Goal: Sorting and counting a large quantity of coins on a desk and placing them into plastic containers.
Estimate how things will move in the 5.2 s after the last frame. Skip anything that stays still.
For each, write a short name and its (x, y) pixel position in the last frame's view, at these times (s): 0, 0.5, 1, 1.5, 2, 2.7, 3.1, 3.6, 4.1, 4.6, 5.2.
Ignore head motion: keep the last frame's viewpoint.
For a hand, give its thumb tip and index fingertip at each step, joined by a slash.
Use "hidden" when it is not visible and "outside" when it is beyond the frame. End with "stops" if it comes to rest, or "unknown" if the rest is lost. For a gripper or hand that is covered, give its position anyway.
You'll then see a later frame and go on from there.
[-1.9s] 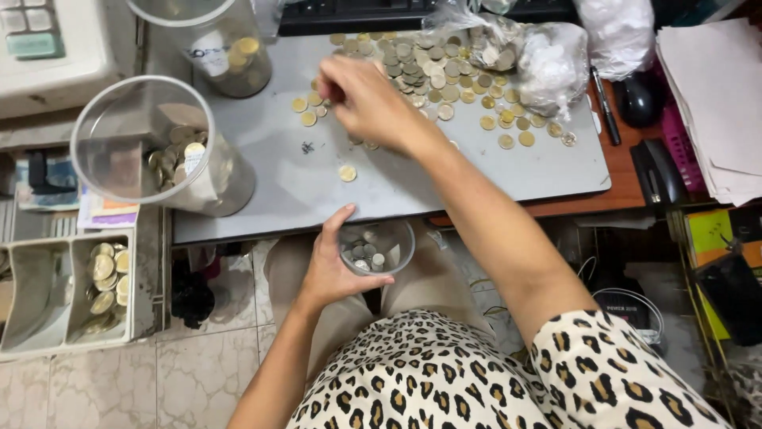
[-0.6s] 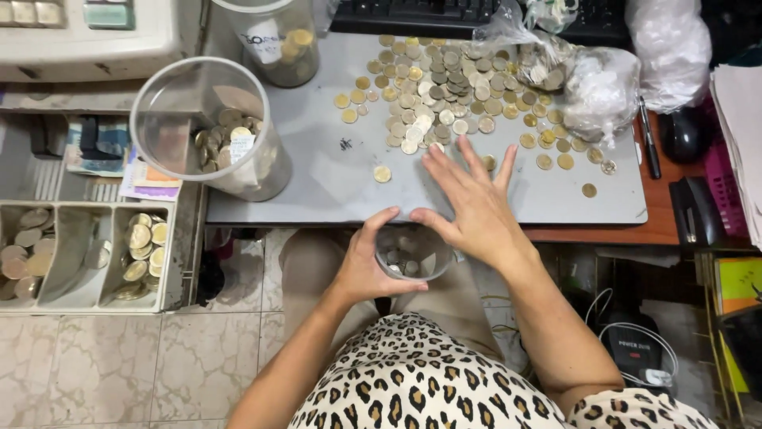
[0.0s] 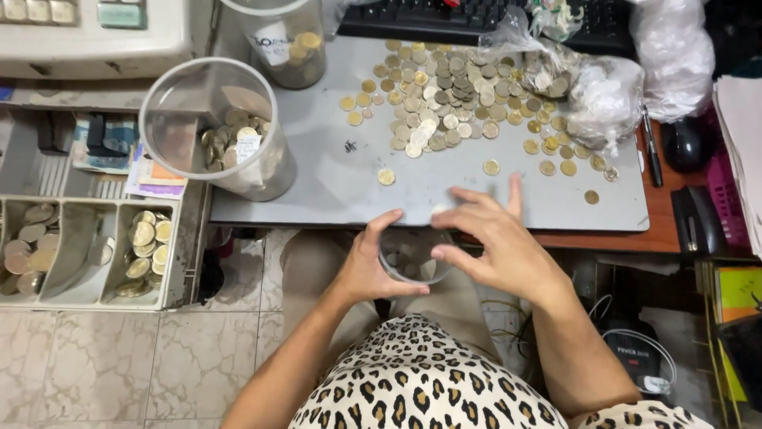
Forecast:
right hand: (432, 248)/(434, 216) (429, 253)/(430, 206) (432, 238)/(438, 199) (435, 227)/(444, 179) (450, 191)/(473, 140) (436, 234)/(444, 183) (431, 233)/(440, 186) (429, 236)/(439, 181) (411, 246)/(414, 196) (409, 249)/(408, 195) (397, 213)/(409, 150)

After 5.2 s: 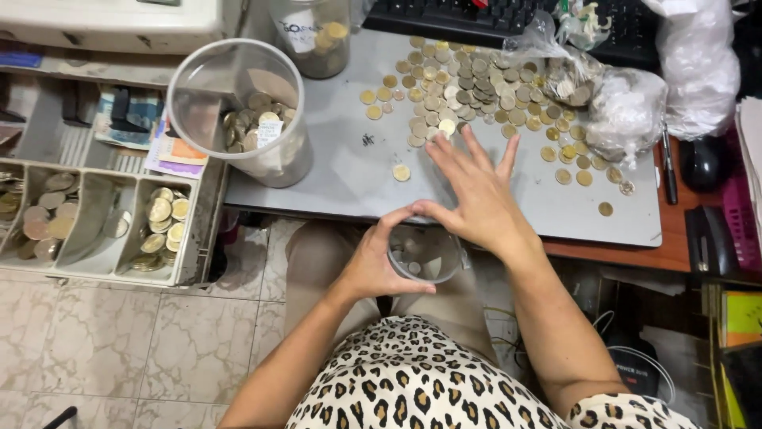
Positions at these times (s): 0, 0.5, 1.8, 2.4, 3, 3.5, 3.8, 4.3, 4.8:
left hand: (432, 293)/(412, 210) (432, 294)/(412, 208) (431, 292)/(413, 206) (433, 292)/(414, 207) (426, 286)/(400, 198) stops
right hand: (409, 212)/(426, 151) (419, 214)/(433, 156) (434, 211)/(437, 160) (426, 229)/(421, 203) (406, 200)/(420, 143) (412, 200)/(423, 150) (443, 185)/(445, 160) (428, 219)/(436, 182) (418, 201)/(424, 142)

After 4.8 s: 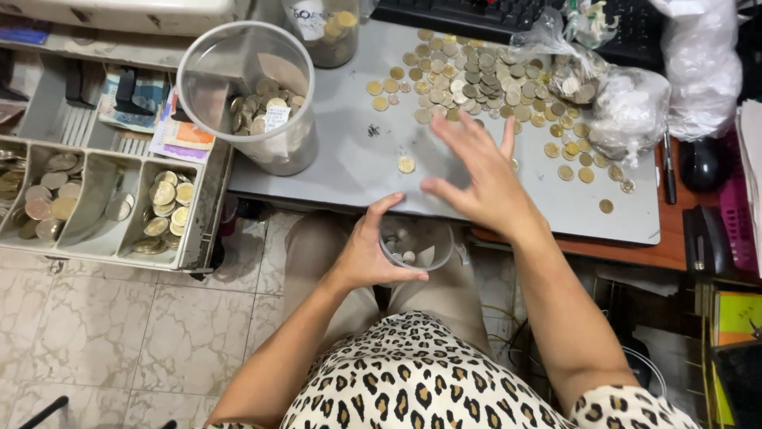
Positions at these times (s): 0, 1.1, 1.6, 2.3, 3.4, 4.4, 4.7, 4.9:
left hand: (423, 280)/(399, 193) (424, 279)/(400, 193) (424, 279)/(400, 193) (437, 288)/(416, 191) (432, 278)/(410, 195) (432, 284)/(407, 193) (435, 283)/(410, 193) (438, 285)/(416, 196)
right hand: (420, 192)/(429, 134) (378, 168)/(383, 124) (434, 164)/(443, 118) (458, 213)/(481, 151) (414, 275)/(421, 224) (436, 233)/(449, 191) (431, 253)/(433, 218) (426, 247)/(433, 205)

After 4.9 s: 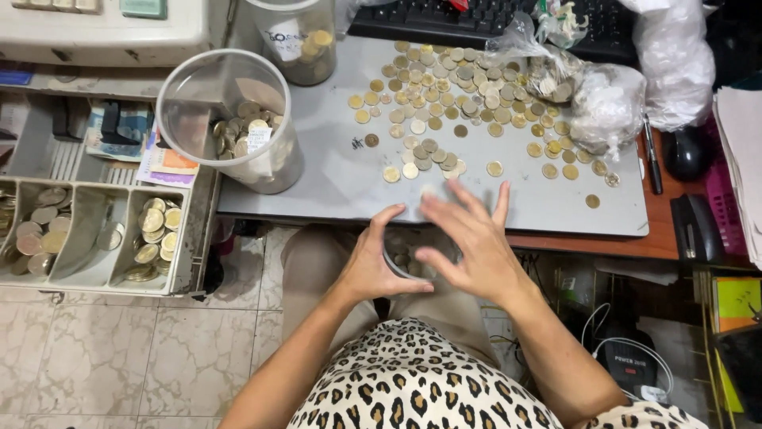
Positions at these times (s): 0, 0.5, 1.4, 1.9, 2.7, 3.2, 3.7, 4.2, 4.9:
right hand: (415, 252)/(419, 209) (426, 252)/(432, 205) (422, 233)/(433, 181) (418, 228)/(427, 183) (427, 220)/(445, 163) (424, 237)/(436, 186) (403, 239)/(408, 191) (391, 214)/(403, 153) (405, 239)/(412, 190)

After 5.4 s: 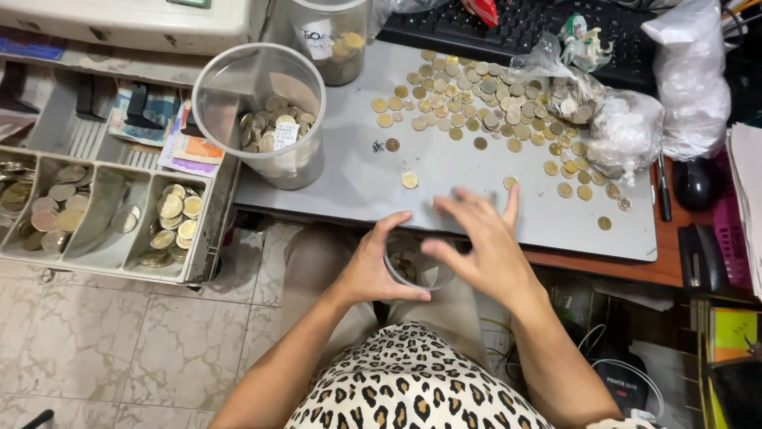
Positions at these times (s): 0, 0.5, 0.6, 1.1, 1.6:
right hand: (422, 244)/(433, 195) (424, 207)/(450, 158) (442, 198)/(472, 154) (424, 258)/(436, 200) (422, 237)/(432, 184)

